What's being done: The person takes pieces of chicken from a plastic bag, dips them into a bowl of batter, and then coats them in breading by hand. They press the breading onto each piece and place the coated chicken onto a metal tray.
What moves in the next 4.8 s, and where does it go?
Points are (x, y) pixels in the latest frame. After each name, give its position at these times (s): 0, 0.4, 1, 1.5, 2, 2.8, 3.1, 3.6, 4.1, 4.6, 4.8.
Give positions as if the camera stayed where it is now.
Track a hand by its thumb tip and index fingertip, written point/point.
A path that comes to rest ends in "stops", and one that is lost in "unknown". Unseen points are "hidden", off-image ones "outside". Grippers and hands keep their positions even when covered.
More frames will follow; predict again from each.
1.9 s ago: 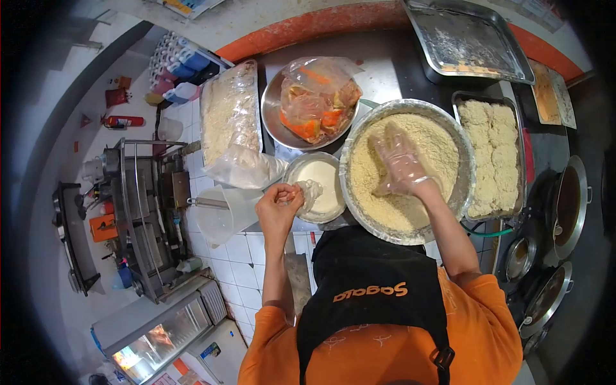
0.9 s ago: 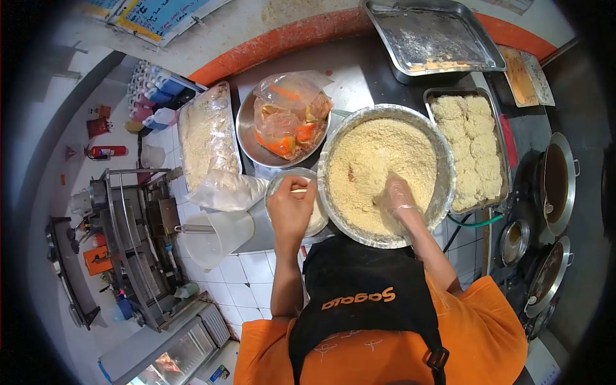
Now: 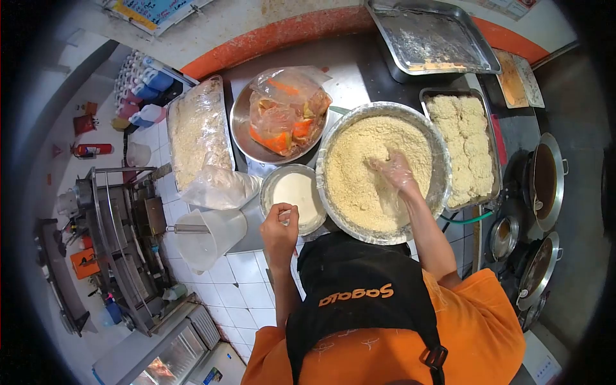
chicken piece: (373, 164) (369, 171) (385, 170) (403, 160) (377, 155) (462, 137) (470, 137) hidden hidden hidden hidden
left hand: (294, 208)/(290, 209) (293, 207)/(289, 207) (294, 204)/(290, 204) (292, 198)/(287, 195) (279, 102)/(279, 97) (275, 130)/(262, 124) (282, 120)/(271, 116) (258, 129)/(256, 126) (248, 99)/(245, 104) (261, 116)/(257, 113) (258, 112)/(256, 113)
right hand: (373, 159)/(380, 153) (378, 188)/(399, 161) (376, 193)/(382, 182) (402, 156)/(410, 146) (393, 147)/(397, 139) (462, 125)/(461, 127) (482, 139)/(482, 134) (483, 150)/(478, 141) (468, 136)/(464, 124) (265, 131)/(258, 111) unknown

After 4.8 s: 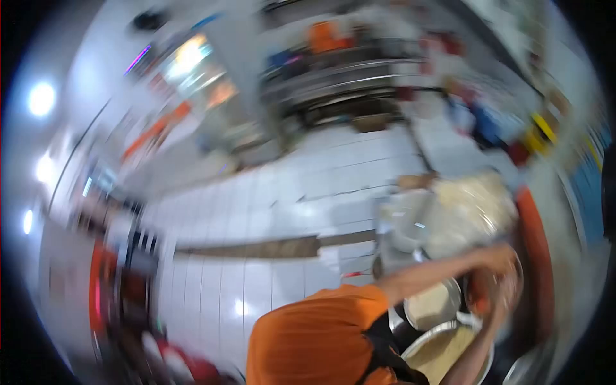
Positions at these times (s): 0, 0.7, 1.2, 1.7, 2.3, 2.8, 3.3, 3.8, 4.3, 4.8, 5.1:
chicken piece: hidden hidden hidden hidden (478, 320) (456, 314) (425, 311) (432, 304) (436, 296) (470, 354) (450, 361)

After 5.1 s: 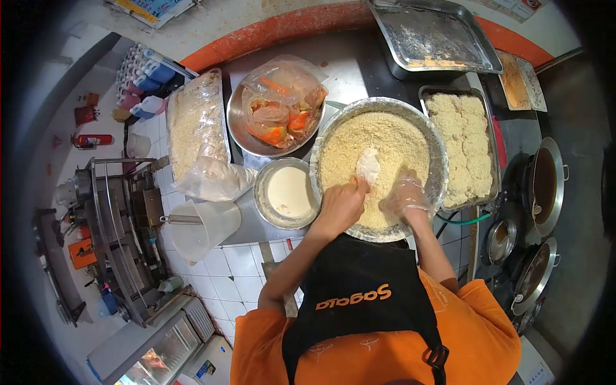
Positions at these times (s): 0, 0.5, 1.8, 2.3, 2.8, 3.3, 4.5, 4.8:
chicken piece: (368, 167) (365, 177) (359, 175) (378, 170) (365, 167) (369, 162) (475, 158) (487, 177)
left hand: (363, 199)/(362, 190) (285, 208)/(279, 201) (276, 215)/(272, 210) (280, 212)/(276, 207) (276, 212)/(272, 207) (284, 210)/(281, 206) (243, 120)/(242, 117) (262, 109)/(261, 110)
right hand: (389, 193)/(405, 173) (375, 194)/(384, 185) (379, 190)/(399, 157) (372, 203)/(384, 189) (383, 169)/(379, 142) (370, 159)/(379, 148) (466, 148)/(468, 144) (485, 163)/(484, 156)

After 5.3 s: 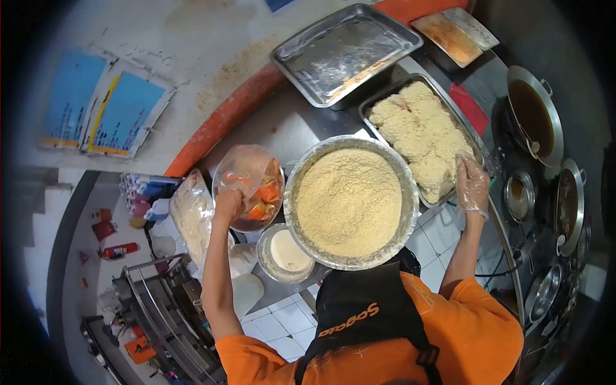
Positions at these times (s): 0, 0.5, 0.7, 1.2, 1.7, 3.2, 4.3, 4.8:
chicken piece: hidden hidden (207, 190) (261, 217) (291, 241) (274, 281) (280, 240) (280, 241)
clear plastic bag of marinated chicken: (250, 185) (246, 183) (242, 184) (235, 196) stops
left hand: (246, 200)/(239, 200) (221, 196)/(215, 186) (210, 192)/(202, 186) (250, 222)/(248, 207) (270, 241)/(283, 239) (258, 292)/(267, 284) (262, 236)/(268, 239) (271, 247)/(268, 234)
right hand: (462, 163)/(461, 157) (417, 147)/(413, 138) (357, 155)/(351, 147) (256, 216)/(249, 203) (285, 242)/(285, 234) (278, 280)/(276, 272) (279, 226)/(287, 230) (278, 225)/(286, 224)

